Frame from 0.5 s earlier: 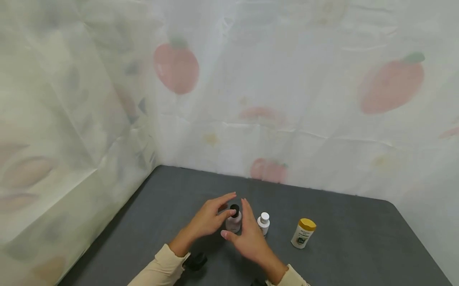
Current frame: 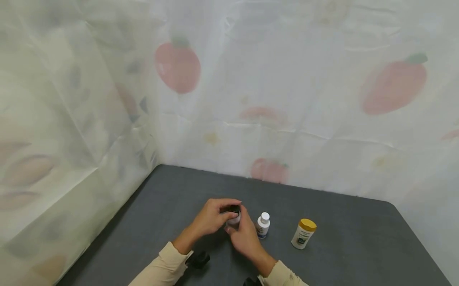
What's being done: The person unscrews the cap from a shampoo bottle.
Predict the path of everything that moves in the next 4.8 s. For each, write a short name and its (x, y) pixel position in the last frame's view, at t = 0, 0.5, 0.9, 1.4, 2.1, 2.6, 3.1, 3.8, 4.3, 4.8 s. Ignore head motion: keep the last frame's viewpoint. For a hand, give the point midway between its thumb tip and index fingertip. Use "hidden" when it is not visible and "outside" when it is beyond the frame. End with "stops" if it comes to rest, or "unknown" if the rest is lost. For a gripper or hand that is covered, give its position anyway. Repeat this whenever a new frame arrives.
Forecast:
pale pink shampoo bottle: (233, 222) (233, 222) (234, 219) (238, 217) (243, 217) (244, 215) (247, 218) (248, 220) (251, 220) (252, 221)
black bottle cap: (235, 210) (235, 209) (234, 206) (236, 204) (240, 204) (241, 199) (244, 202) (246, 204) (249, 204) (250, 208)
left hand: (235, 210) (235, 211) (234, 208) (237, 205) (241, 203) (241, 199) (244, 199) (243, 199) (247, 206) (246, 205)
right hand: (227, 215) (225, 218) (225, 213) (227, 210) (230, 210) (228, 213) (233, 212) (234, 215) (235, 218) (239, 216)

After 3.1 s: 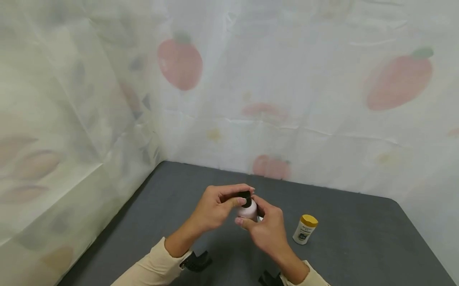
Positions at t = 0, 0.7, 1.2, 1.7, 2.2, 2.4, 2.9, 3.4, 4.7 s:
pale pink shampoo bottle: (248, 213) (250, 215) (252, 215) (253, 216) (253, 217) (254, 218) (250, 222) (254, 219) (257, 218)
black bottle cap: (245, 198) (247, 200) (249, 199) (251, 203) (249, 202) (251, 204) (247, 201) (252, 201) (255, 201)
left hand: (245, 195) (245, 195) (248, 202) (247, 200) (250, 199) (248, 200) (257, 203) (250, 204) (248, 202)
right hand: (234, 208) (236, 210) (237, 213) (240, 211) (238, 215) (240, 214) (235, 219) (240, 214) (242, 216)

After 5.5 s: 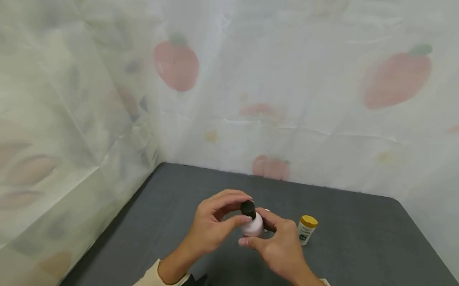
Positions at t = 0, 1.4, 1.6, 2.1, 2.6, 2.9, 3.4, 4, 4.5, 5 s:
pale pink shampoo bottle: (252, 226) (251, 232) (247, 238) (250, 234) (254, 231) (248, 238) (251, 234) (252, 237) (256, 235) (260, 234)
black bottle cap: (248, 209) (246, 213) (240, 217) (244, 215) (248, 215) (241, 216) (244, 213) (245, 217) (249, 219) (254, 218)
left hand: (244, 211) (241, 217) (245, 222) (242, 218) (242, 218) (247, 220) (244, 215) (244, 220) (246, 221) (250, 222)
right hand: (237, 225) (236, 233) (232, 235) (234, 235) (237, 233) (233, 237) (236, 234) (236, 237) (240, 236) (245, 232)

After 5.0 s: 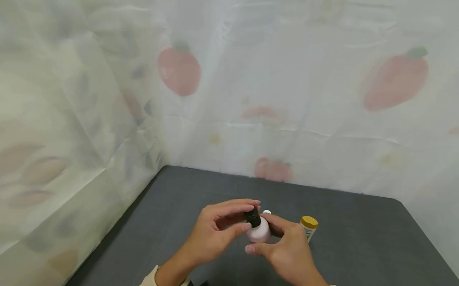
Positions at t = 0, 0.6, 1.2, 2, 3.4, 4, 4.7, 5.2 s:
pale pink shampoo bottle: (259, 232) (257, 237) (259, 238) (254, 240) (252, 235) (246, 231) stops
black bottle cap: (252, 216) (250, 220) (251, 220) (247, 219) (241, 215) (234, 213) (230, 213) (231, 215)
left hand: (248, 219) (251, 221) (249, 222) (247, 222) (245, 218) (236, 216) (232, 214) (230, 216)
right hand: (245, 231) (244, 233) (245, 236) (240, 238) (238, 232) (231, 231) stops

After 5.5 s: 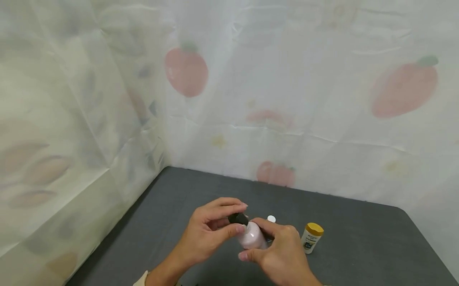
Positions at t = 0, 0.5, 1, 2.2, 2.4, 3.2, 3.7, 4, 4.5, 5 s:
pale pink shampoo bottle: (252, 238) (253, 238) (253, 235) (247, 230) (244, 231) (236, 228) stops
black bottle cap: (239, 219) (239, 220) (238, 216) (222, 206) (221, 207) (210, 210) (211, 213) stops
left hand: (238, 222) (240, 225) (240, 226) (223, 212) (220, 213) (209, 213) (209, 215) stops
right hand: (235, 240) (237, 240) (236, 239) (231, 236) (229, 236) (224, 232) (225, 229) stops

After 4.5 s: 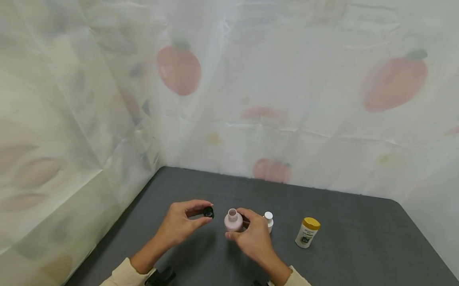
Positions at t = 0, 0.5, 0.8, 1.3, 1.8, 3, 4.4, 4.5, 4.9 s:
black bottle cap: (208, 212) (209, 213) (209, 213) (209, 213) (209, 214) (210, 219) (213, 221) stops
left hand: (206, 214) (208, 216) (208, 216) (208, 216) (207, 216) (209, 221) (211, 223) stops

